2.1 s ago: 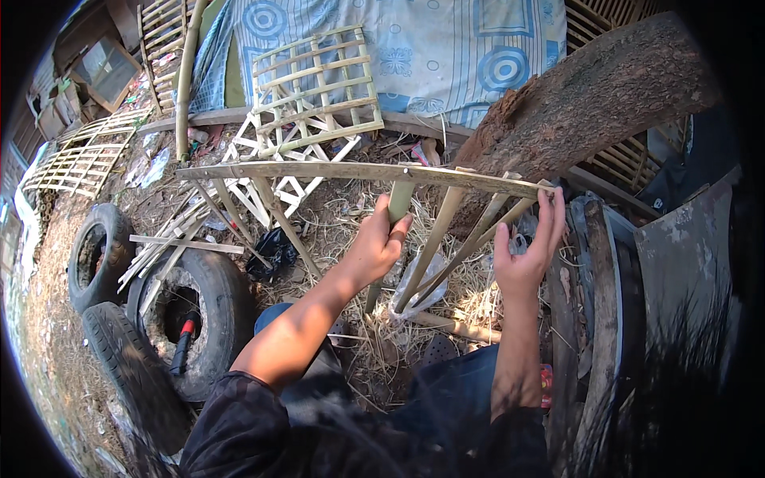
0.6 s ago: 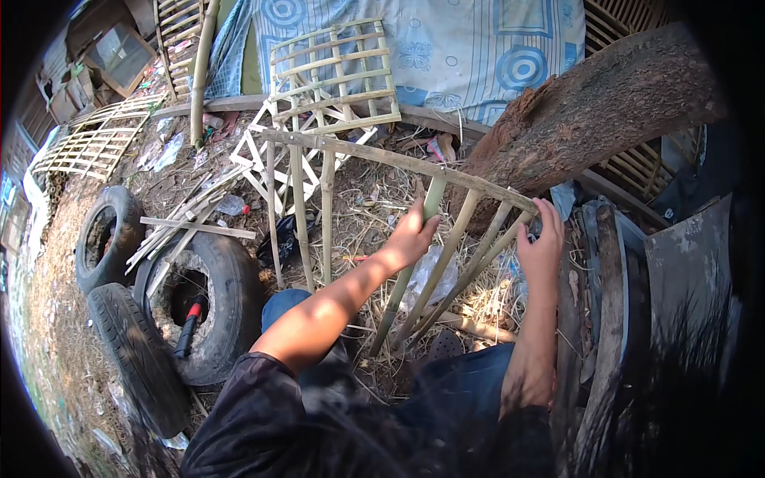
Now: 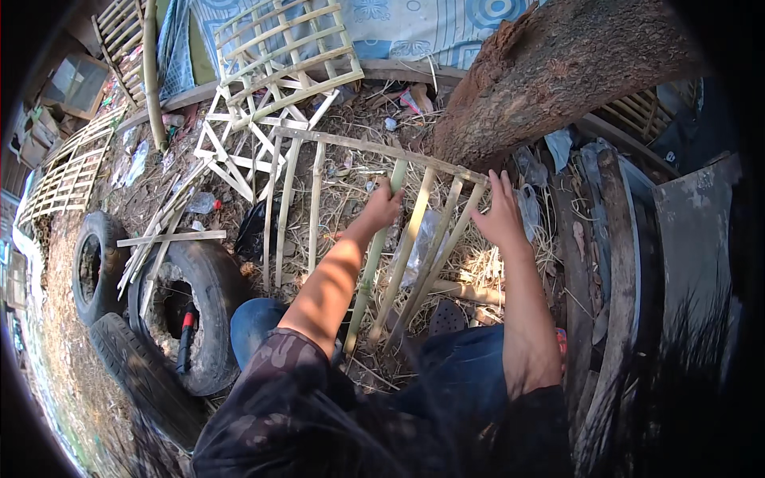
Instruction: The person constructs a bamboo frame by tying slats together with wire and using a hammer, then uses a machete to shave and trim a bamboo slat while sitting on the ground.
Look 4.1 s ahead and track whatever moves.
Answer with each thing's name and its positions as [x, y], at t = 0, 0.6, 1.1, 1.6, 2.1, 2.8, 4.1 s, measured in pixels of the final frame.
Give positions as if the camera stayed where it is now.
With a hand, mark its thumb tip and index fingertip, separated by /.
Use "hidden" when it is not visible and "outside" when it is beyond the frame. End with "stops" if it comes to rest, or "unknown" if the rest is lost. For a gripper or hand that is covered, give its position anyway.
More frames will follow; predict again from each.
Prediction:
long flat bamboo slat: hidden hidden hidden [226, 423] [226, 423] [246, 433] [232, 465]
left hand: [405, 192]/[397, 183] [412, 209]/[397, 197] [322, 165]/[321, 148] [261, 411]/[253, 405] [273, 445]/[268, 447] [282, 455]/[272, 457] outside
right hand: [477, 212]/[495, 172] [476, 219]/[489, 180] [482, 219]/[491, 180] [508, 245]/[514, 224] [510, 246]/[514, 230] [545, 260]/[548, 252] [519, 214]/[519, 203]

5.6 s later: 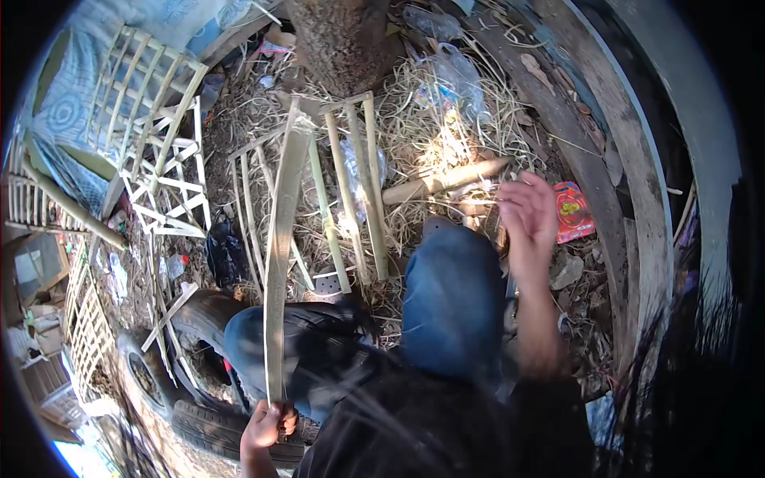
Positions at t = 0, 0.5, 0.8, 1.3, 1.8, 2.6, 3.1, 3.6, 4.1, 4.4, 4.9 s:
long flat bamboo slat: [279, 245] [287, 280] [294, 281] [300, 292] [284, 296] [292, 263] [292, 255] [281, 258] [275, 255] [288, 247] [277, 246]
machete with black handle: hidden hidden hidden hidden [225, 209] [273, 320] [246, 147] [254, 235] [242, 204] [255, 226] [257, 158]
left hand: [273, 404]/[282, 424] [299, 404]/[295, 421] [307, 395]/[311, 417] [303, 394]/[296, 416] [295, 378]/[299, 406] [298, 372]/[311, 401] [295, 375]/[306, 403] [289, 378]/[301, 406] [288, 380]/[297, 406] [288, 379]/[294, 406] [285, 374]/[291, 400]
right hand: [494, 221]/[513, 183] [512, 297]/[523, 293] [525, 281]/[533, 276] [557, 230]/[566, 227] [361, 280]/[369, 257] [323, 293]/[322, 271] [333, 176]/[347, 165] [324, 227]/[328, 210] [330, 198]/[336, 188] [335, 188]/[344, 177] [340, 161]/[351, 154]

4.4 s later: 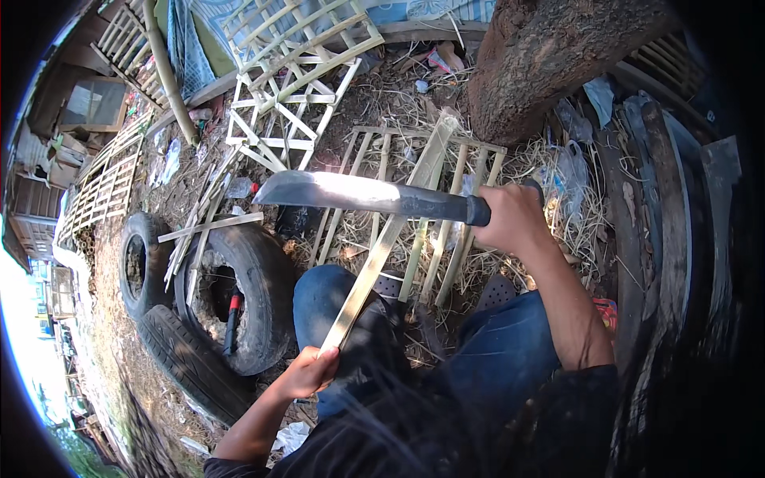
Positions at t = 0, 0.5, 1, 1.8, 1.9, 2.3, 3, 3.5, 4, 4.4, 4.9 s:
long flat bamboo slat: [390, 233] [376, 227] [437, 192] [422, 198] [420, 199] [434, 221] [485, 216] [485, 216] [485, 216] [485, 216] [507, 259]
machete with black handle: [394, 198] [431, 147] [512, 89] [540, 108] [554, 129] [557, 208] hidden hidden hidden [575, 245] [576, 259]
left hand: [333, 347]/[322, 374] [328, 340]/[318, 368] [385, 276]/[376, 308] [342, 238]/[384, 291] [347, 246]/[387, 284] [461, 259]/[441, 225] [201, 311]/[216, 308] [198, 248]/[214, 220] [214, 258]/[256, 237] [274, 302]/[282, 308] [460, 287]/[452, 267]
right hand: [483, 209]/[491, 205] [496, 191]/[504, 191] [569, 152]/[576, 149] [584, 178]/[592, 180] [585, 197]/[592, 200] [562, 270]/[570, 273] [556, 324]/[556, 330] [555, 354]/[555, 359] [555, 352]/[554, 356] [553, 341]/[554, 346] [560, 313]/[560, 316]

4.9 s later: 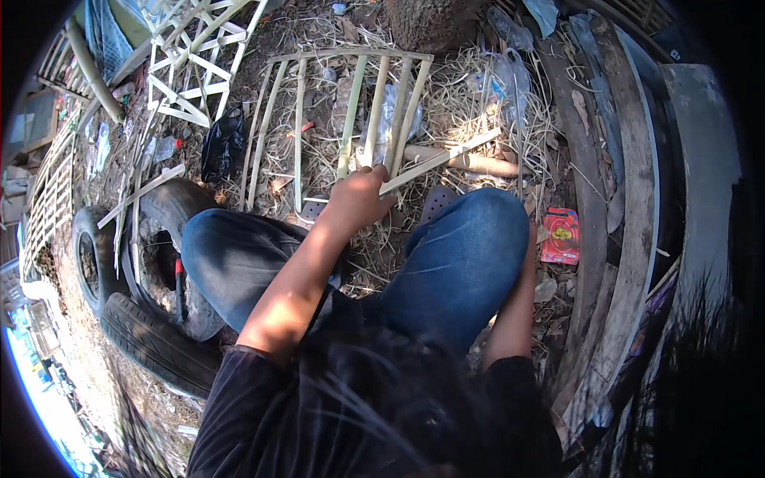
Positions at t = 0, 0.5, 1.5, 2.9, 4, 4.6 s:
long flat bamboo slat: [436, 161] [427, 172] [385, 96] [271, 184] [263, 160] [268, 159]
machete with black handle: [520, 161] [551, 179] [421, 31] [290, 68] [283, 54] [276, 112]
left hand: [387, 199]/[375, 179] [367, 211]/[364, 203] [296, 266]/[293, 289] [254, 303]/[259, 321] [243, 292]/[243, 320] [245, 288]/[243, 320]
right hand: [511, 220]/[512, 224] [526, 238]/[529, 247] [467, 196]/[482, 183] [388, 121]/[400, 106] [379, 104]/[392, 89] [367, 132]/[371, 113]

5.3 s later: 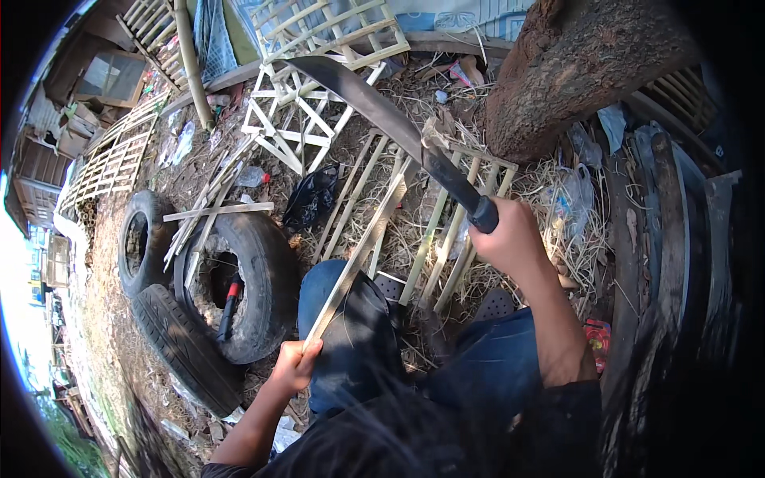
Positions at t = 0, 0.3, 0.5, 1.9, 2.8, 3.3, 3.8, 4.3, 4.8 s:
long flat bamboo slat: [368, 239] [381, 238] [362, 245] [386, 247] [410, 240] [428, 263] [500, 254] [538, 208] [568, 219]
machete with black handle: [409, 137] [367, 261] [380, 225] [397, 221] [488, 178] [519, 178] [532, 270] [523, 259] [521, 266]
left hand: [318, 341]/[306, 363] [324, 339]/[309, 365] [323, 338]/[310, 365] [324, 334]/[316, 365] [328, 330]/[325, 354] [365, 325]/[347, 336] [486, 261]/[461, 267] [557, 221]/[535, 238] [587, 236]/[566, 236]
right hand: [482, 221]/[490, 215] [440, 269]/[448, 261] [459, 242]/[468, 235] [471, 239]/[476, 227] [534, 224]/[536, 217] [562, 232]/[564, 224] [527, 300]/[531, 300] [519, 299]/[520, 302] [516, 300]/[519, 298]

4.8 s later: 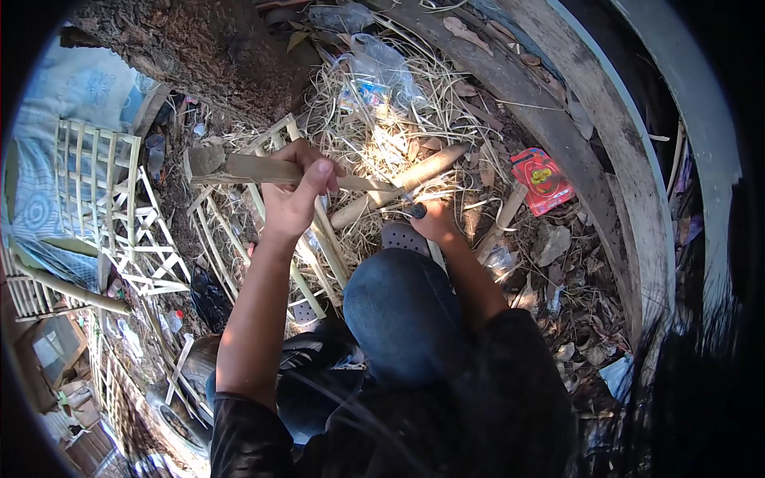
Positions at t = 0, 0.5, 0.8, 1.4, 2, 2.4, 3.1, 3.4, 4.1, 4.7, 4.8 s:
long flat bamboo slat: [287, 173] [318, 194] [319, 198] [321, 199] [244, 167] [252, 155] [157, 354] outside [123, 354] [149, 307] [150, 303]
machete with black handle: [388, 182] [391, 184] [395, 192] [384, 184] [364, 157] [366, 140] [356, 138] [240, 213] [254, 241] [266, 224] [269, 222]
left hand: [331, 157]/[316, 182] [329, 152]/[343, 191] [332, 160]/[343, 196] [329, 169]/[335, 196] [249, 133]/[268, 162] [261, 121]/[280, 146] [125, 343]/[182, 337] outside [111, 344]/[135, 346] [136, 292]/[162, 293] [136, 288]/[163, 289]
right hand: [415, 215]/[417, 209] [413, 222]/[419, 216] [417, 230]/[428, 228] [402, 219]/[416, 213] [393, 192]/[400, 190] [399, 170]/[406, 169] [430, 179]/[438, 172] [352, 238]/[367, 220] [286, 263]/[298, 253] [296, 251]/[301, 252] [300, 251]/[304, 253]

